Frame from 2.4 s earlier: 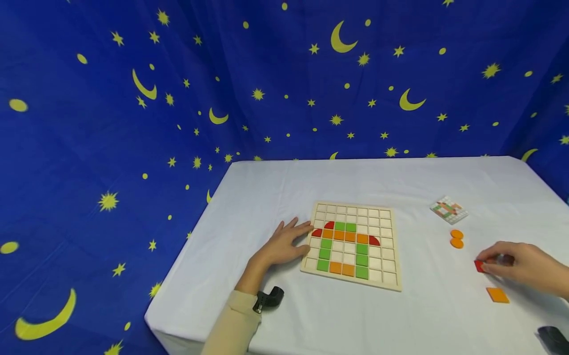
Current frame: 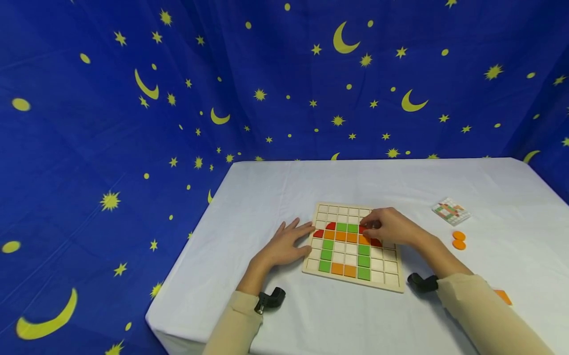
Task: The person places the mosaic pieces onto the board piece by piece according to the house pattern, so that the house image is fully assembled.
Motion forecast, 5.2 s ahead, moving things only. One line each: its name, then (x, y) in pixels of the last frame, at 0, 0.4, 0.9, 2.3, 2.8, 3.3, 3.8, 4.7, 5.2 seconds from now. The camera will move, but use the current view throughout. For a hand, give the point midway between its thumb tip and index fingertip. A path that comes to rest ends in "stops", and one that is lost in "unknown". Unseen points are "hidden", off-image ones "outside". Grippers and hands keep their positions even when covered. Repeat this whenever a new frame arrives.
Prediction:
orange square tile: (503, 296) (503, 296) (503, 296) (489, 288) (456, 266) (420, 247) (392, 229) (362, 220) (353, 218)
right hand: (361, 230) (385, 231) (434, 257) (483, 290) (450, 267) (415, 248) (388, 228) (358, 219) (350, 218)

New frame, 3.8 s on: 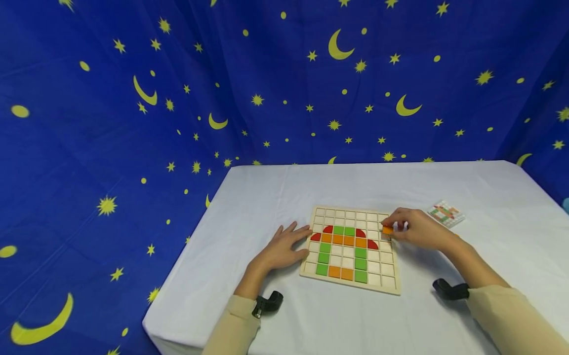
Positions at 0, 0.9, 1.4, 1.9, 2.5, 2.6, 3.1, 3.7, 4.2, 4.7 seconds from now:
orange square tile: (388, 231) (359, 222) (349, 221) stops
orange round tile: (454, 236) (454, 236) (454, 236) (454, 236) hidden hidden hidden (457, 239) (445, 232) (410, 224)
right hand: (384, 231) (354, 222) (346, 221) (348, 222) (384, 221) (393, 223) (434, 232) (453, 240) (440, 234) (407, 225)

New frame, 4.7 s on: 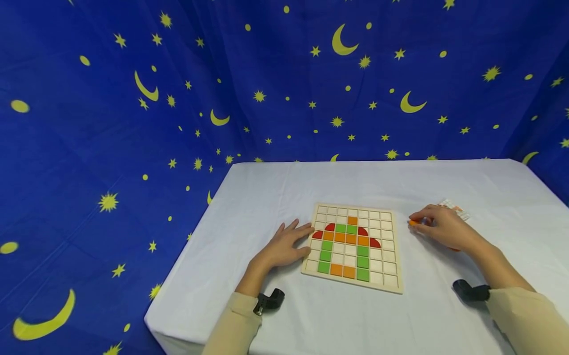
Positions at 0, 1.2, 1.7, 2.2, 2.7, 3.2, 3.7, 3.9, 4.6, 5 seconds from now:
orange round tile: (413, 223) (368, 206) (356, 209) (353, 213) stops
right hand: (410, 224) (364, 207) (350, 211) (349, 214) (351, 213) (362, 212) (390, 222) (403, 225) (443, 248) (448, 248)

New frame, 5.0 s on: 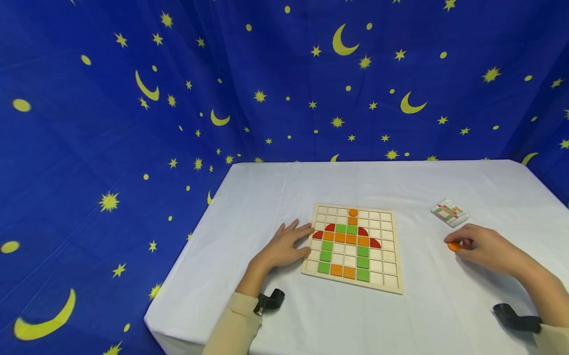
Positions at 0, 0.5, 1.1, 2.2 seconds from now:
orange round tile: (454, 246) (420, 230) (392, 218) (365, 213)
right hand: (448, 248) (418, 232) (390, 219) (361, 214)

